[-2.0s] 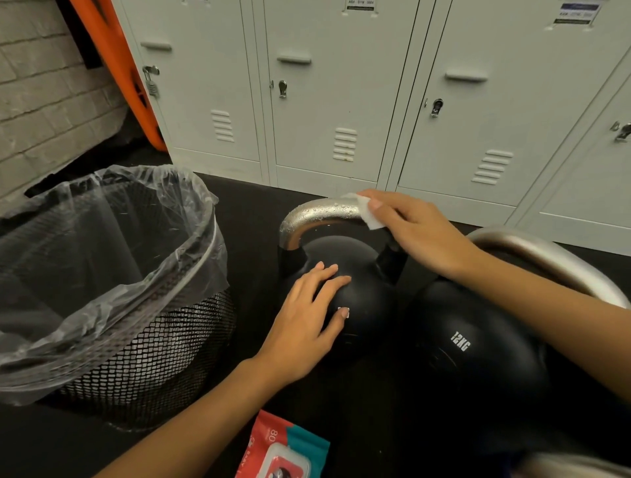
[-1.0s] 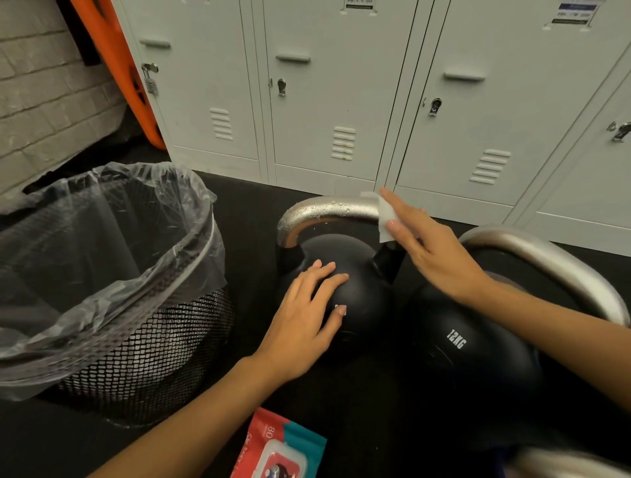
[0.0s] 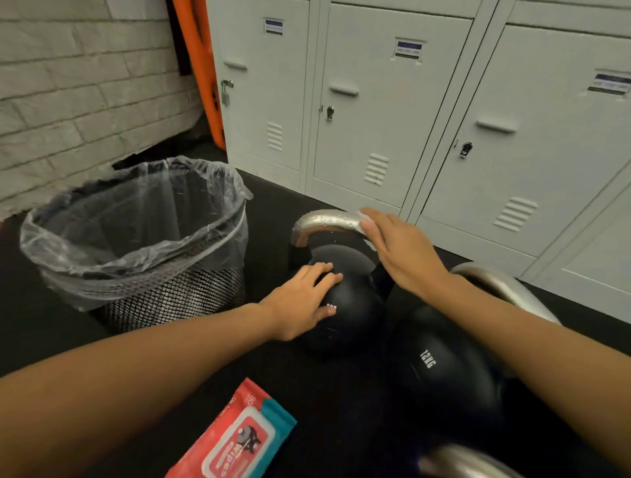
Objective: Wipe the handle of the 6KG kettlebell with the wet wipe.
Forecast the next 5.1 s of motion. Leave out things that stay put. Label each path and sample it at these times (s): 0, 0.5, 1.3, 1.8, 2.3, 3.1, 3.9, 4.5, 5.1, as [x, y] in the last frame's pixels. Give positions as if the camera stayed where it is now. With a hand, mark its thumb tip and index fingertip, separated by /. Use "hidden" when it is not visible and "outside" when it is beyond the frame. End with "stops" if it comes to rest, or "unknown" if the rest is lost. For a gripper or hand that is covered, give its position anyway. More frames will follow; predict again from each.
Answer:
white wet wipe: [366, 227] [377, 256] [371, 250] [366, 243] [363, 250] [339, 242] [329, 244] [310, 239] [324, 219]
left hand: [336, 305]/[340, 267] [306, 309]/[317, 299] [339, 295]/[353, 270] [339, 304]/[357, 269] [338, 308]/[351, 276] [337, 307]/[352, 275] [338, 306]/[354, 271] [336, 307]/[353, 271] [292, 180]/[297, 175]
right hand: [364, 222]/[358, 209] [393, 224]/[374, 242] [387, 220]/[375, 233] [375, 212]/[364, 226] [366, 208]/[357, 229] [329, 204]/[332, 229] [300, 220]/[316, 234] [293, 237]/[306, 239] [305, 181]/[309, 214]

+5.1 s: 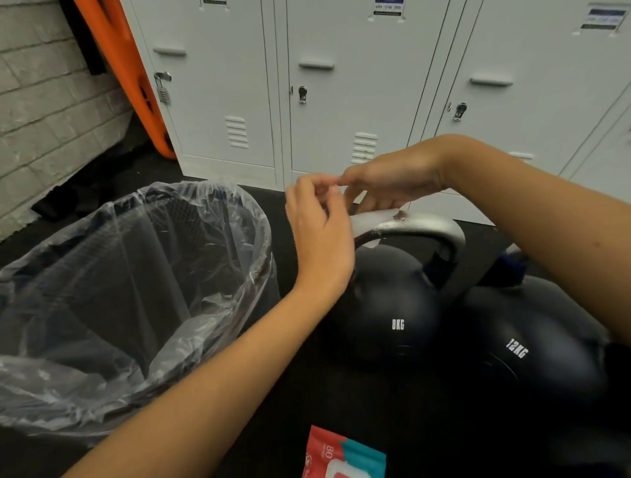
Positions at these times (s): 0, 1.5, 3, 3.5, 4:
white wet wipe: [368, 223] [346, 253] [420, 217] [432, 225] [354, 239]
left hand: [334, 186]/[341, 179] [331, 233]/[358, 251] [411, 219]/[402, 203] [404, 232]/[422, 198] [360, 251]/[344, 213]
right hand: [337, 182]/[343, 220] [406, 183]/[387, 223] [442, 160]/[408, 202] [440, 167]/[408, 207] [439, 169]/[406, 213]

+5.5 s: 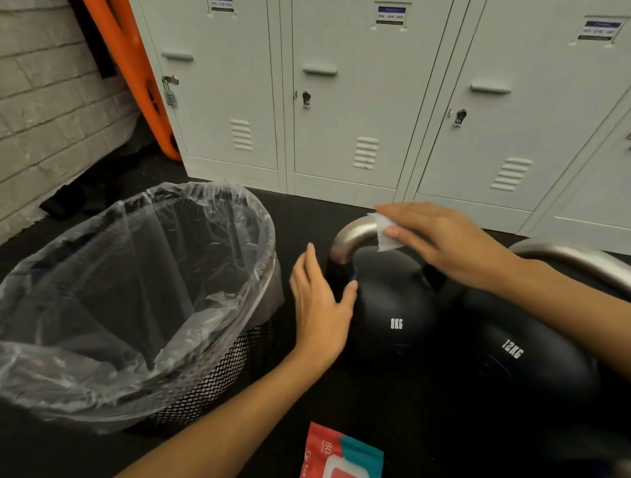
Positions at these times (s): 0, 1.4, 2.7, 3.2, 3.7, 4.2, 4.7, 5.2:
white wet wipe: [385, 233] [457, 250] [354, 268] [347, 272] [347, 282] [347, 283] [346, 283] [381, 259]
left hand: [356, 281]/[314, 240] [345, 277]/[332, 259] [339, 282]/[330, 255] [333, 295]/[325, 256] stops
right hand: [387, 232]/[374, 207] [456, 225]/[437, 239] [357, 255]/[338, 242] [355, 264]/[343, 239] [353, 276]/[342, 244] [354, 278]/[343, 246] [353, 277]/[345, 245] [388, 257]/[373, 240]

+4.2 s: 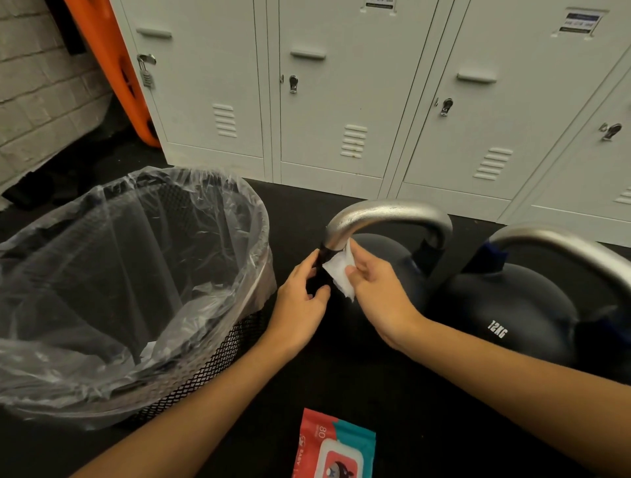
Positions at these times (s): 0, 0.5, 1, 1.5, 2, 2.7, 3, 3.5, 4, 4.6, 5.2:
white wet wipe: [340, 270] [339, 270] [375, 245] [374, 244] [446, 236] [437, 201] [440, 205] [460, 233] [484, 259] [440, 224] [439, 233]
left hand: [325, 287]/[318, 246] [321, 285]/[318, 249] [324, 285]/[320, 247] [326, 285]/[322, 248] [327, 285]/[324, 249] [446, 214]/[425, 204] [424, 205]/[415, 208] [440, 203]/[432, 206] [453, 243]/[441, 240] [448, 251]/[435, 248] [366, 279]/[336, 253]
right hand: [347, 265]/[336, 233] [346, 263]/[338, 232] [382, 243]/[367, 226] [382, 250]/[368, 234] [452, 235]/[432, 206] [450, 204]/[435, 181] [444, 205]/[442, 177] [454, 233]/[485, 213] [514, 259]/[471, 214] [435, 196]/[434, 175] [425, 197]/[413, 227]

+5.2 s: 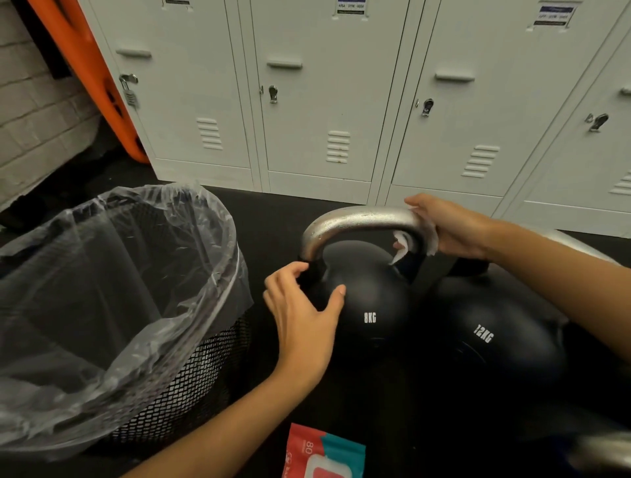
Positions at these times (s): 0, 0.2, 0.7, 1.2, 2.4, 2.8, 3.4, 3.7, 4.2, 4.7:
white wet wipe: [418, 238] [402, 243] [411, 255] [419, 253] [423, 269] [394, 202] [380, 205] [360, 213] [324, 228] [305, 261]
left hand: [343, 289]/[311, 264] [350, 302]/[293, 259] [361, 312]/[303, 261] [352, 310]/[287, 242] [354, 316]/[304, 253] [353, 315]/[305, 253] [353, 314]/[302, 251] [354, 315]/[300, 254] [353, 313]/[300, 253] [353, 311]/[289, 269]
right hand: [402, 201]/[391, 233] [395, 190]/[382, 220] [416, 243]/[399, 240] [427, 246]/[420, 237] [423, 264]/[402, 270] [410, 187]/[391, 210] [383, 191]/[390, 218] [352, 195]/[366, 222] [337, 245]/[309, 218] [323, 267]/[309, 261]

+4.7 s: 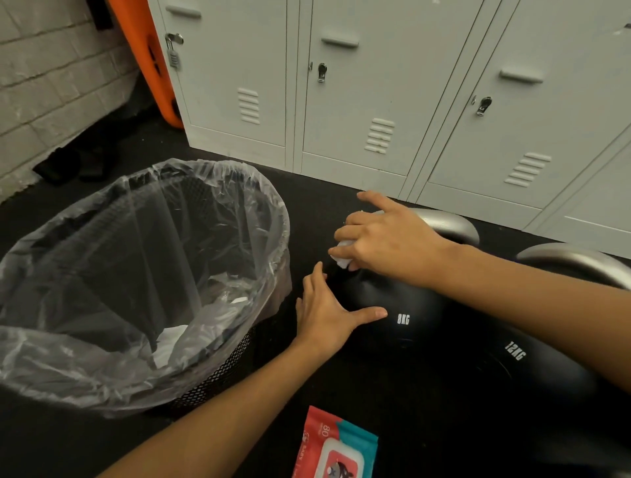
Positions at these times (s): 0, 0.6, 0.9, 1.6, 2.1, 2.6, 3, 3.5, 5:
white wet wipe: [344, 254] [348, 269] [346, 272] [351, 261] [339, 281] [372, 237] [346, 272] [373, 232] [364, 240]
left hand: [387, 311]/[323, 259] [384, 308]/[317, 278] [384, 309]/[327, 286] [383, 308]/[322, 283] [385, 309]/[328, 287] [384, 309]/[322, 284] [384, 308]/[322, 284] [383, 308]/[322, 281] [386, 309]/[330, 260]
right hand: [362, 263]/[348, 255] [332, 268]/[332, 261] [334, 270]/[336, 255] [327, 260]/[342, 251] [335, 275]/[343, 268] [344, 223]/[379, 234] [329, 262]/[345, 247] [374, 246]/[352, 220] [343, 216]/[364, 226]

